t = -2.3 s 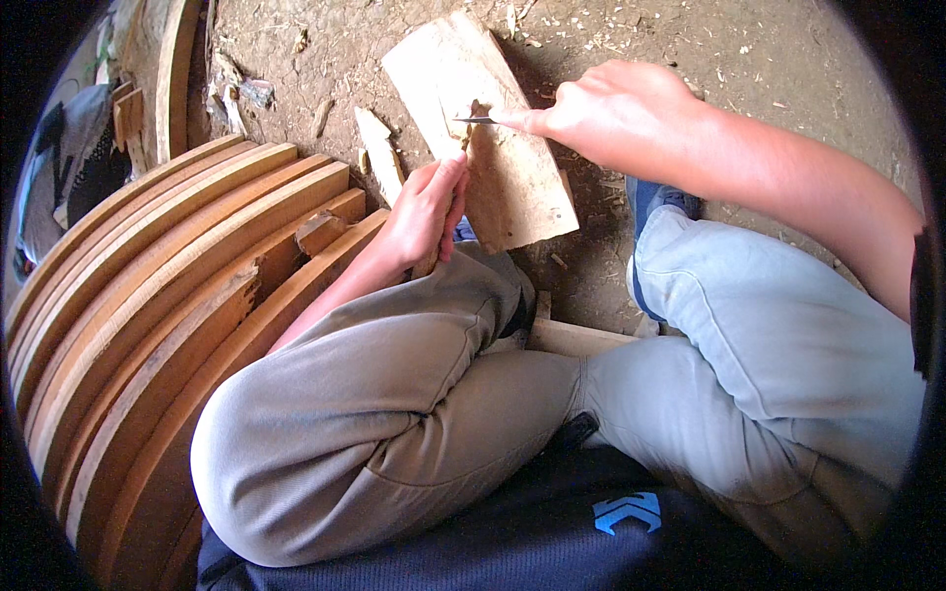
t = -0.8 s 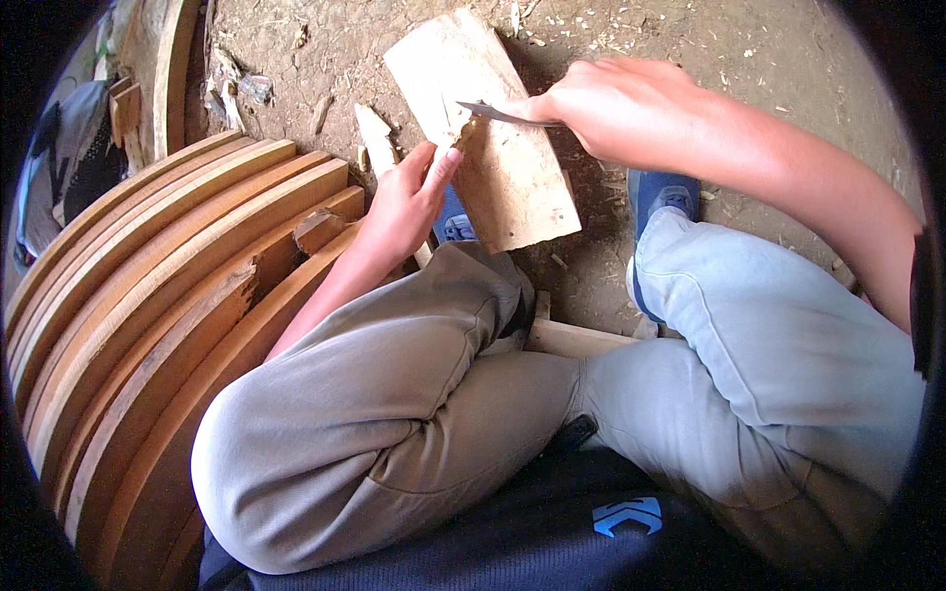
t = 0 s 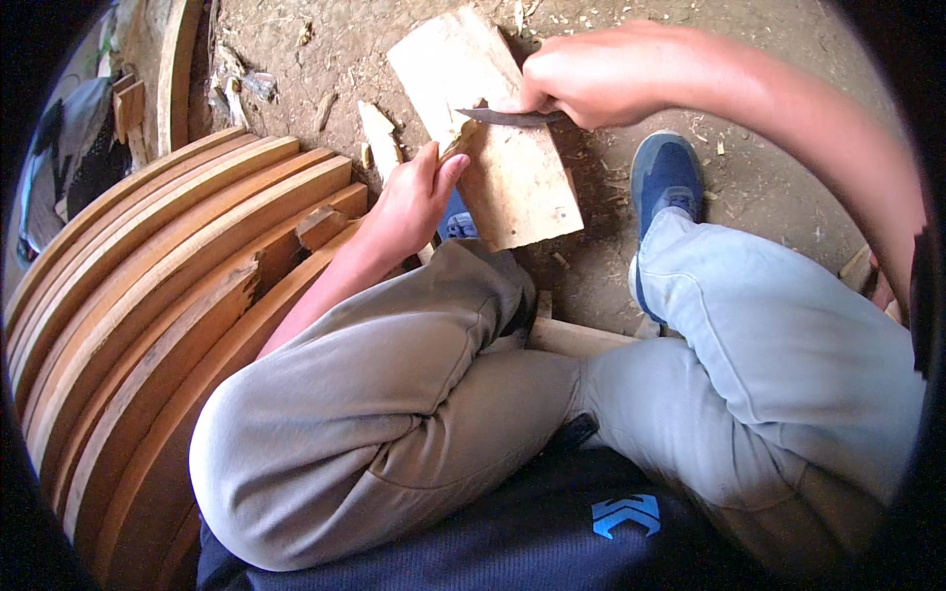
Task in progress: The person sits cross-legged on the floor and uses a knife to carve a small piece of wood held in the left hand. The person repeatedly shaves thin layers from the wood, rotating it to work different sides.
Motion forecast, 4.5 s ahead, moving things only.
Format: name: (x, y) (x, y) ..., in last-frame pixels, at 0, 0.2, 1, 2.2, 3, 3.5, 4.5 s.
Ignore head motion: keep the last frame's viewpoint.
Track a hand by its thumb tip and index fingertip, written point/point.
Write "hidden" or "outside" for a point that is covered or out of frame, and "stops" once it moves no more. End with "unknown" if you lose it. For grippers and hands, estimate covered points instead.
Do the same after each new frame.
knife with wooden handle: (541, 118) (540, 109) (540, 95) (511, 132) (503, 123) (535, 128) (543, 121)
left hand: (463, 158)/(435, 175) (462, 157)/(434, 173) (464, 157)/(440, 172) (471, 161)/(458, 197) (474, 155)/(467, 197) (467, 157)/(462, 203) (469, 158)/(466, 194)
right hand: (574, 101)/(541, 114) (565, 95)/(547, 109) (542, 86)/(509, 102) (564, 130)/(541, 124) (570, 152)/(540, 125) (589, 120)/(539, 121) (543, 107)/(503, 119)

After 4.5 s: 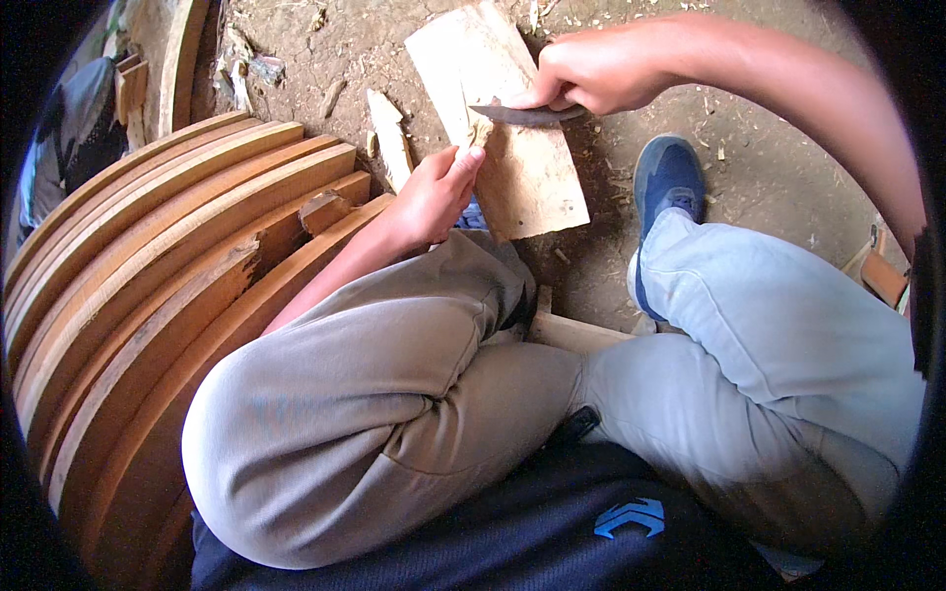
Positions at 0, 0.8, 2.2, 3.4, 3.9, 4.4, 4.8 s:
knife with wooden handle: (556, 115) (566, 106) (543, 140) (513, 121) (517, 116) (568, 147) (567, 128)
right hand: (557, 102)/(516, 111) (597, 95)/(526, 92) (585, 147)/(579, 144) (596, 167)/(582, 153) (593, 168)/(574, 144) (597, 140)/(552, 137) (590, 117)/(560, 127)

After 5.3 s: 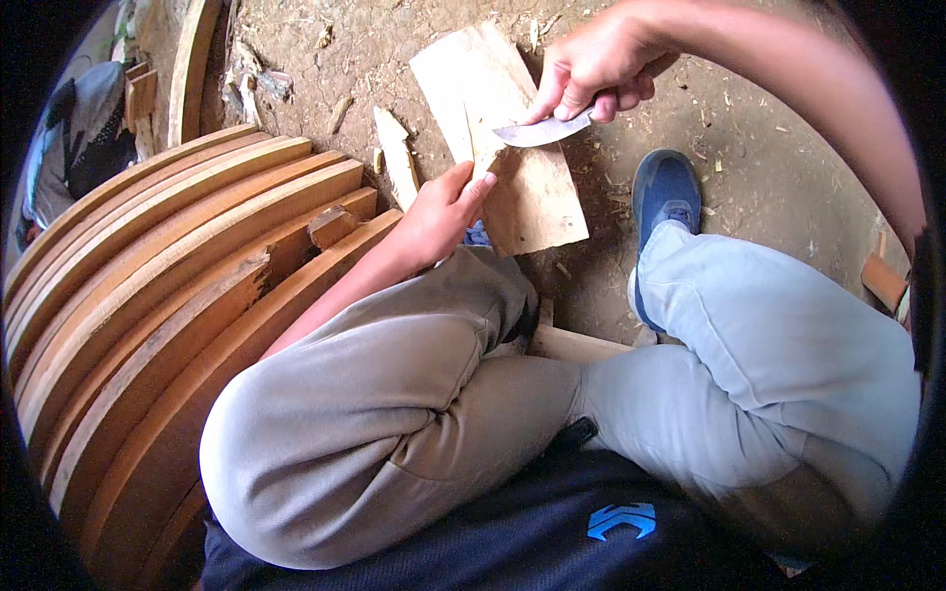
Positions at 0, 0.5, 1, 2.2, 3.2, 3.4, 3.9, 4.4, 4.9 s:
knife with wooden handle: (571, 124) (573, 83) (562, 80) (570, 179) (557, 145) (594, 32) (600, 61) (540, 115) (517, 151)
small carved wooden stick: (470, 186) (477, 181) (469, 171) (366, 108) (377, 103) (377, 108) (430, 115) (420, 138) (441, 149)
left hand: (488, 178)/(476, 203) (499, 174)/(490, 190) (499, 177)/(480, 167) (355, 90)/(377, 94) (367, 91)/(384, 98) (375, 91)/(392, 100) (439, 100)/(438, 122) (422, 90)/(447, 130) (429, 88)/(460, 84)
right hand: (572, 122)/(546, 138) (569, 71)/(529, 51) (570, 72)/(578, 68) (582, 164)/(588, 157) (570, 124)/(567, 125) (611, 42)/(606, 45) (627, 76)/(587, 51) (569, 136)/(519, 98) (528, 168)/(497, 130)

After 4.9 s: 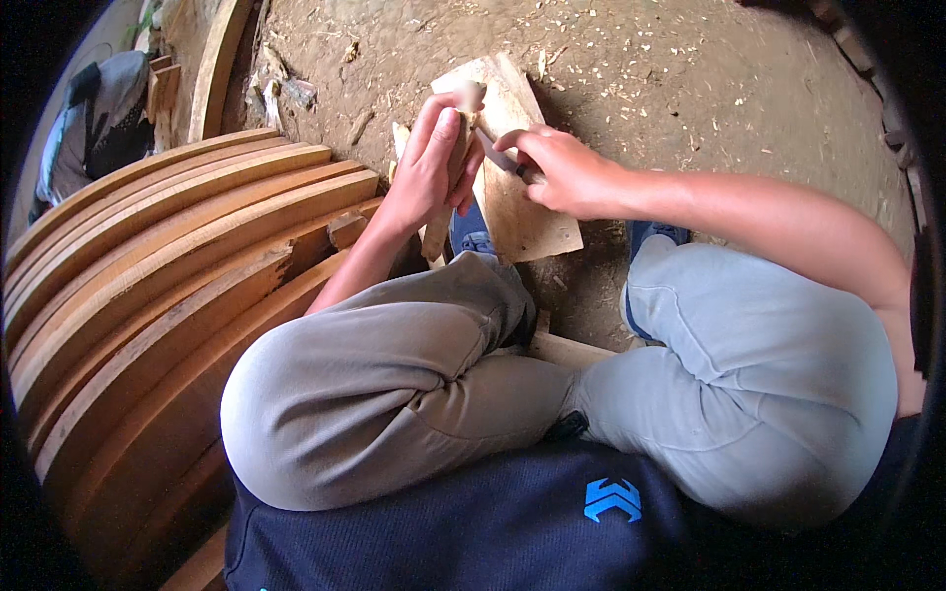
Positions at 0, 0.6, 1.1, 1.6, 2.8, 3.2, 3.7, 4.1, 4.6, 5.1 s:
knife with wooden handle: (520, 168) (513, 163) (528, 167) (528, 167) (537, 161) (575, 126) (585, 109) (571, 153) (563, 170) (565, 173)
small carved wooden stick: (455, 163) (451, 155) (465, 163) (484, 116) (464, 142) (449, 162) (463, 192) (462, 197) stops
left hand: (449, 109)/(474, 107) (440, 100)/(453, 97) (460, 107)/(469, 105) (485, 123)/(507, 118) (474, 128)/(480, 116) (464, 152)/(465, 137) (474, 161)/(480, 198) (474, 172)/(478, 206) (470, 177)/(477, 202) (478, 181)/(481, 202)
right hand: (529, 184)/(504, 150) (531, 158)/(512, 146) (503, 108)/(464, 89) (536, 51)/(502, 36) (575, 191)/(566, 161) (587, 139)/(596, 140) (599, 121)/(612, 123) (578, 157)/(570, 146) (575, 173)/(537, 157) (582, 177)/(548, 165)

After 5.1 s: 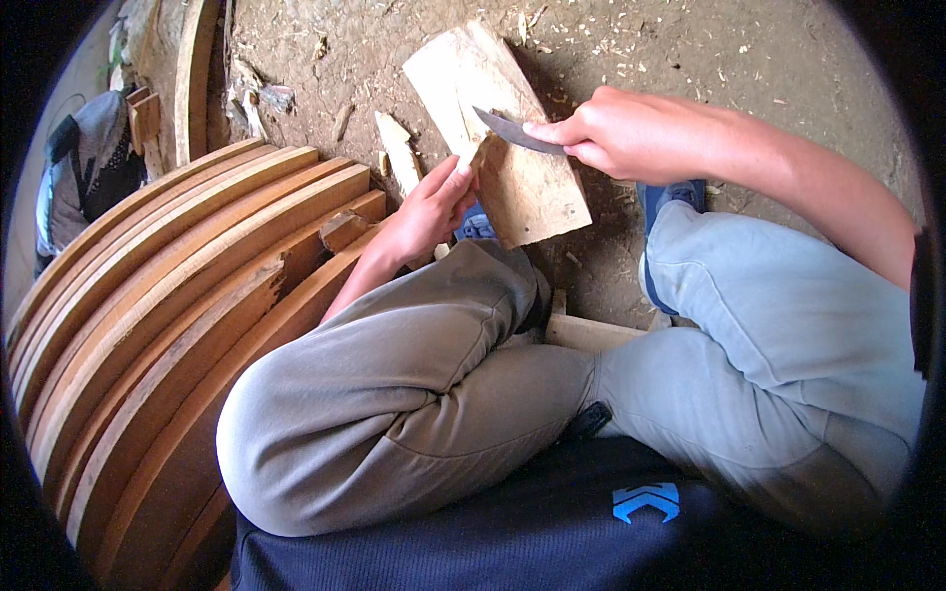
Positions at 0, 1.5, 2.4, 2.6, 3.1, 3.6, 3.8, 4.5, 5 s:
knife with wooden handle: (556, 146) (542, 134) (519, 128) (519, 125) (534, 118) (550, 143) (550, 144) (560, 137) (547, 132)
right hand: (579, 147)/(540, 137) (588, 138)/(546, 122) (586, 180)/(538, 137) (587, 171)/(545, 132) (579, 128)/(567, 122) (556, 139)/(530, 131) (559, 144)/(538, 140) (565, 132)/(560, 139) (575, 134)/(557, 131)

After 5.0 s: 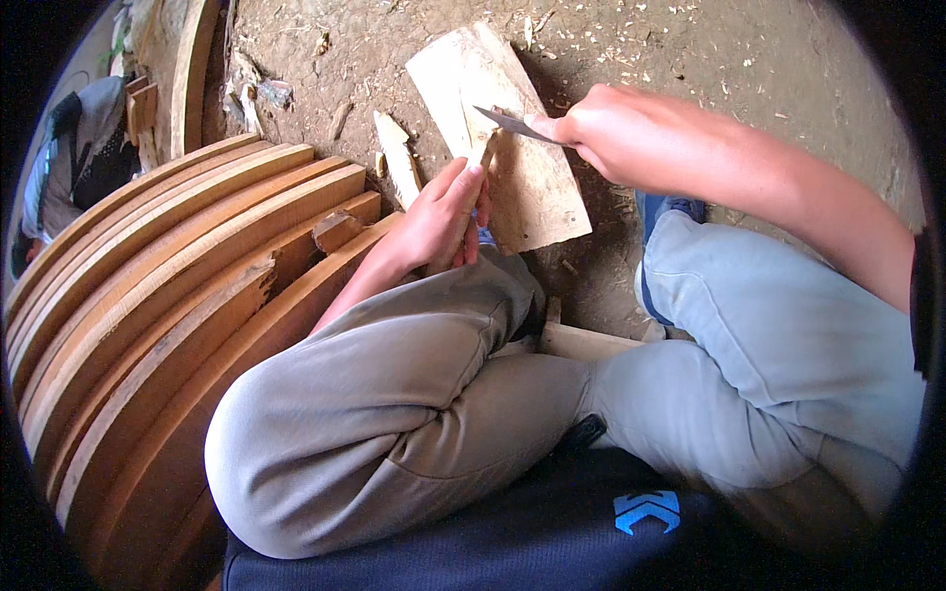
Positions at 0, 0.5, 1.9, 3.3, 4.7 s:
knife with wooden handle: (547, 137) (532, 140) (543, 144) (514, 136) (553, 133)
small carved wooden stick: (469, 191) (465, 184) (456, 186) (462, 182) (455, 174)
left hand: (471, 165)/(480, 197) (476, 165)/(481, 196) (466, 169)/(472, 180) (475, 173)/(457, 178) (474, 176)/(460, 191)
right hand: (572, 140)/(553, 137) (546, 145)/(562, 144) (562, 140)/(550, 137) (585, 198)/(566, 182) (584, 141)/(588, 140)

